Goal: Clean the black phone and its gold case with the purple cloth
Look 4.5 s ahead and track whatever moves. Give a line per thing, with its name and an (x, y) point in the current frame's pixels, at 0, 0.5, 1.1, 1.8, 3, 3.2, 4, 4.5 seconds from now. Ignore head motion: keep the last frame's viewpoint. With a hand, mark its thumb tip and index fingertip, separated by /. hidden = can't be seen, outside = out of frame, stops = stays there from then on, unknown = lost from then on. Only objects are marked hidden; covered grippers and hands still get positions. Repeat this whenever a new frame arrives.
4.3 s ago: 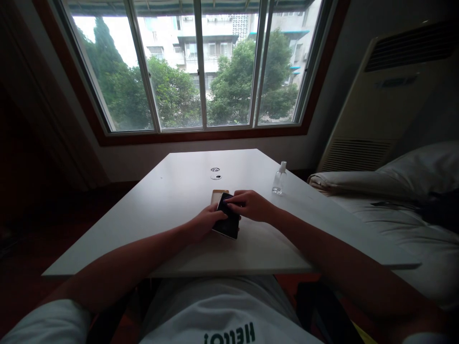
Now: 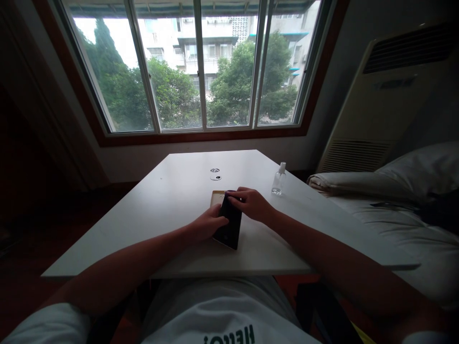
black-screened phone with pale back: (229, 221) (229, 221) (229, 221) (225, 214) (215, 202) (215, 202) (214, 201) (217, 204)
purple cloth: (232, 197) (232, 197) (233, 197) (227, 207) (232, 189) (233, 192) (239, 192) (238, 188)
left hand: (231, 221)/(232, 212) (231, 221)/(232, 212) (231, 220)/(233, 211) (221, 205)/(230, 205) (214, 198)/(218, 198) (216, 199)/(218, 198) (217, 195)/(220, 196) (221, 197)/(223, 198)
right hand: (231, 199)/(226, 194) (231, 199)/(226, 193) (232, 198)/(226, 193) (229, 212)/(221, 208) (235, 189)/(233, 186) (234, 193)/(233, 186) (239, 191)/(238, 178) (239, 188)/(237, 180)

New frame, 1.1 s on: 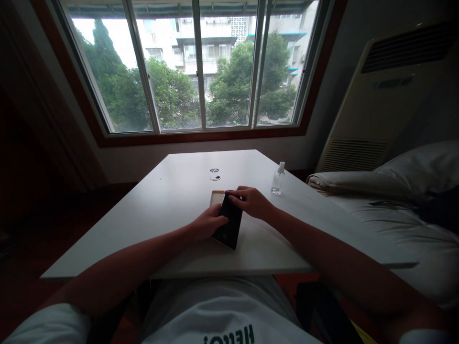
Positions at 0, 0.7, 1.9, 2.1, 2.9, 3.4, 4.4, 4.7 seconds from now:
black-screened phone with pale back: (229, 221) (224, 213) (214, 201) (214, 202) (214, 200) (217, 203) stops
purple cloth: (232, 197) (227, 206) (232, 189) (233, 191) (238, 192) (237, 188) (220, 192) (221, 186)
left hand: (230, 220)/(232, 211) (220, 205)/(229, 204) (214, 198)/(218, 198) (215, 199)/(217, 197) (217, 194)/(220, 196) (220, 196)/(222, 198) (213, 191)/(218, 197) (216, 196)/(218, 198)
right hand: (231, 198)/(226, 193) (228, 212)/(220, 207) (235, 188)/(232, 186) (233, 192)/(233, 185) (239, 191)/(237, 177) (238, 187)/(236, 180) (222, 208)/(216, 190) (228, 197)/(224, 178)

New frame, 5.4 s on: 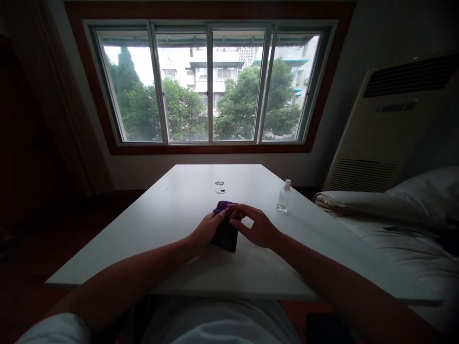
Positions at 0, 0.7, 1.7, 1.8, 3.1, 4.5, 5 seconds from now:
black-screened phone with pale back: (226, 229) (227, 231) (225, 216) (224, 214) (224, 207) (222, 212) (222, 211)
purple cloth: (224, 208) (223, 207) (224, 199) (221, 198) (221, 194) (221, 201) (213, 195)
left hand: (228, 211)/(233, 214) (230, 216)/(231, 212) (225, 213)/(222, 204) (225, 213)/(222, 203) (230, 223)/(227, 225) (234, 229)/(227, 214) unknown
right hand: (234, 224)/(228, 208) (227, 231)/(224, 203) (232, 196)/(226, 184) (227, 195)/(222, 184) (221, 183)/(226, 191) (222, 195)/(214, 196) (216, 202)/(204, 197)

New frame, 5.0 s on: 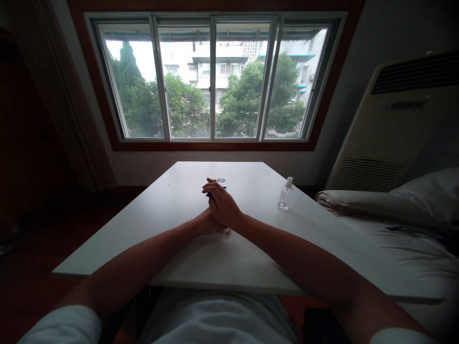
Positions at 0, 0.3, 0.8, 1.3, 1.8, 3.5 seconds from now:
right hand: (214, 199)/(202, 194) (212, 188)/(205, 184) (211, 185)/(207, 189) (216, 180)/(211, 181) (213, 189)/(209, 192) (206, 193)/(208, 200)

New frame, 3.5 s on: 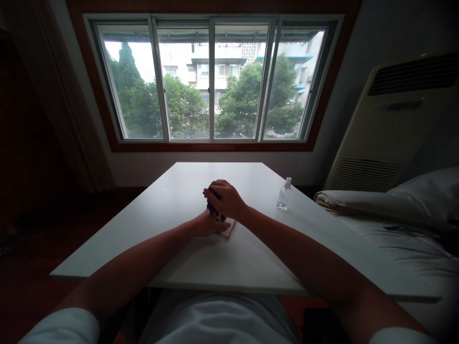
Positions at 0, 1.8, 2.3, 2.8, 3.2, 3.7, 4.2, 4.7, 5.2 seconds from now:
purple cloth: (214, 201) (221, 188) (221, 184) (221, 197) (223, 197) (229, 196) (222, 196) (221, 194) (217, 194)
left hand: (229, 225)/(227, 219) (229, 226)/(224, 205) (225, 216)/(224, 205) (225, 216)/(225, 205) (225, 216)/(225, 205) (224, 217)/(226, 210) stops
right hand: (207, 193)/(209, 200) (228, 188)/(223, 188) (224, 182)/(217, 182) (215, 180)/(215, 182) (226, 196)/(221, 188) (235, 199)/(230, 191) (227, 201)/(224, 192) (224, 201)/(221, 194) (222, 197)/(220, 190)

